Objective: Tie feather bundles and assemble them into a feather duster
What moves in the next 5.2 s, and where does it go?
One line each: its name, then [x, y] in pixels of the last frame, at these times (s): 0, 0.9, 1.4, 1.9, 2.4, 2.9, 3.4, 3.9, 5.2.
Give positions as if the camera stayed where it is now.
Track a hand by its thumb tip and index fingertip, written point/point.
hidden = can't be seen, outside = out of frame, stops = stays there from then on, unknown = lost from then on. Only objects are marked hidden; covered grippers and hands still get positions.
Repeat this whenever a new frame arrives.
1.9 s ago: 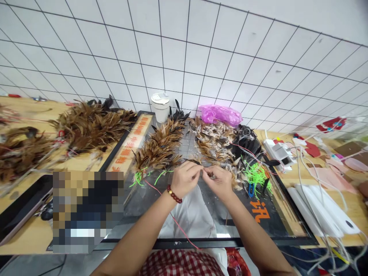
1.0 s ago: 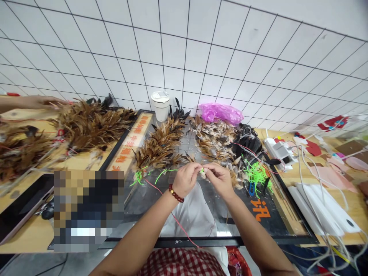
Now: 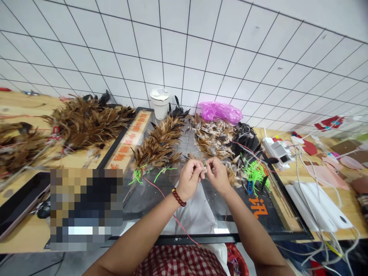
brown feather duster with black tip: [160, 140] [161, 142] [170, 133] [187, 100] [148, 112] [142, 108] [176, 111] [189, 116] [215, 146]
red binding string: [174, 217] [174, 217] [162, 223] [194, 210] [195, 215] [205, 208] [196, 217] [196, 218] [203, 199]
small feather bundle with green tie: [198, 163] [187, 188] [188, 191] stops
left hand: [200, 166]/[200, 171] [154, 172]/[143, 170] [155, 169]/[150, 173] [158, 163]/[165, 172] [154, 165]/[150, 168] [153, 161]/[150, 167] [171, 164]/[175, 168] [180, 168]/[178, 172] [171, 180]/[168, 171]
right hand: [207, 164]/[206, 166] [189, 177]/[191, 179] [147, 195]/[152, 179] [190, 162]/[195, 163] [198, 172]/[199, 174] [188, 200]/[187, 199] [179, 170]/[182, 171] [178, 162]/[181, 164] [160, 156]/[164, 154]

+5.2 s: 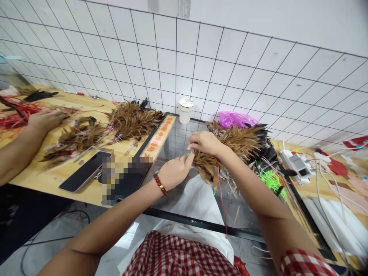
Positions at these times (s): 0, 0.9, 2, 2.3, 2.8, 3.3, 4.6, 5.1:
brown feather duster with black tip: [233, 144] [228, 125] [194, 98] [195, 98] [203, 112] [206, 110] [230, 139] [226, 153]
red binding string: [220, 184] [270, 180] [198, 192] [198, 186] [205, 196] [204, 194] [216, 185] [221, 174]
small feather bundle with green tie: [194, 157] [194, 157] [199, 156] [212, 143] [193, 143] [191, 140] hidden hidden
left hand: [195, 167]/[192, 160] [171, 143]/[166, 145] [179, 145]/[182, 151] [181, 145]/[183, 150] [187, 143]/[190, 154] [196, 150]/[193, 155] [193, 161]/[190, 162] [178, 159]/[178, 155]
right hand: [187, 148]/[190, 147] [254, 163]/[257, 166] [198, 160]/[195, 161] [217, 148]/[213, 146] [204, 145]/[194, 144] [200, 145]/[194, 144] [189, 143]/[188, 145] [205, 138]/[204, 139]

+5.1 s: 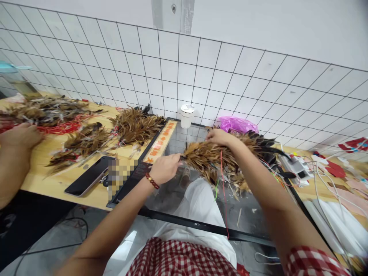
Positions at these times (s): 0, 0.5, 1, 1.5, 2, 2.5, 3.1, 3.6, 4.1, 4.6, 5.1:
brown feather duster with black tip: [227, 156] [224, 142] [192, 83] [205, 101] [212, 108] [212, 114] [211, 106] [244, 148] [226, 156] [219, 130] [212, 104]
red binding string: [223, 176] [281, 186] [204, 204] [216, 199] [213, 199] [211, 200] [217, 189] [231, 195] [217, 180] [282, 191] [285, 209]
small feather bundle with green tie: [213, 179] [213, 179] [213, 179] [228, 154] [204, 148] [204, 146] hidden hidden hidden hidden hidden
left hand: [181, 162]/[180, 158] [173, 152]/[168, 155] [179, 132]/[175, 139] [196, 145]/[193, 151] [199, 150]/[200, 155] [201, 153]/[198, 157] [197, 149]/[191, 153] [200, 164]/[197, 163] [183, 155]/[181, 150] unknown
right hand: [206, 142]/[205, 143] [265, 158]/[265, 162] [243, 226]/[239, 227] [220, 163]/[223, 165] [199, 151]/[203, 154] [198, 150]/[203, 155] [205, 159]/[203, 164] [197, 147]/[195, 147] [189, 134]/[190, 134] [250, 153]/[251, 156] [260, 185]/[255, 181]

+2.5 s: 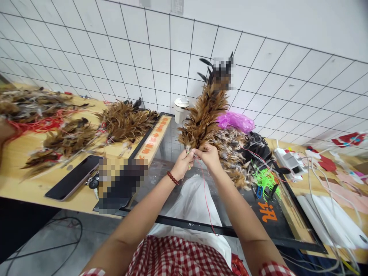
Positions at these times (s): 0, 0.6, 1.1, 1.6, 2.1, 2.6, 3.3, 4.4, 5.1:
brown feather duster with black tip: [207, 109] [206, 101] [241, 146] [221, 155] [214, 127] [207, 98] [202, 92] hidden [211, 118]
red binding string: [206, 201] [212, 189] [227, 195] [212, 180] [278, 189] [281, 208] [209, 196] [203, 199] [201, 136]
left hand: [196, 152]/[193, 155] [191, 147]/[185, 151] [195, 164]/[192, 163] [175, 154]/[174, 149] unknown
right hand: [192, 148]/[198, 153] [200, 158]/[198, 163] [191, 145]/[189, 145] [183, 131]/[183, 131] [247, 151]/[248, 154] [256, 185]/[251, 179] [199, 151]/[200, 154] [201, 150]/[201, 153] [208, 132]/[206, 135]

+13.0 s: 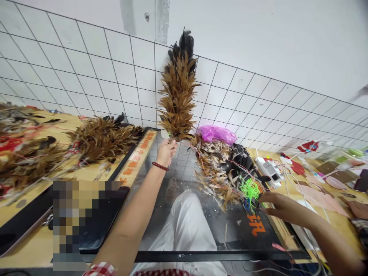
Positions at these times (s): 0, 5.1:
brown feather duster with black tip: [178, 92] [249, 176]
red binding string: [247, 192] [268, 144]
left hand: [178, 140]/[173, 142] [184, 160]/[181, 164]
right hand: [261, 201]/[257, 201] [288, 126]/[295, 134]

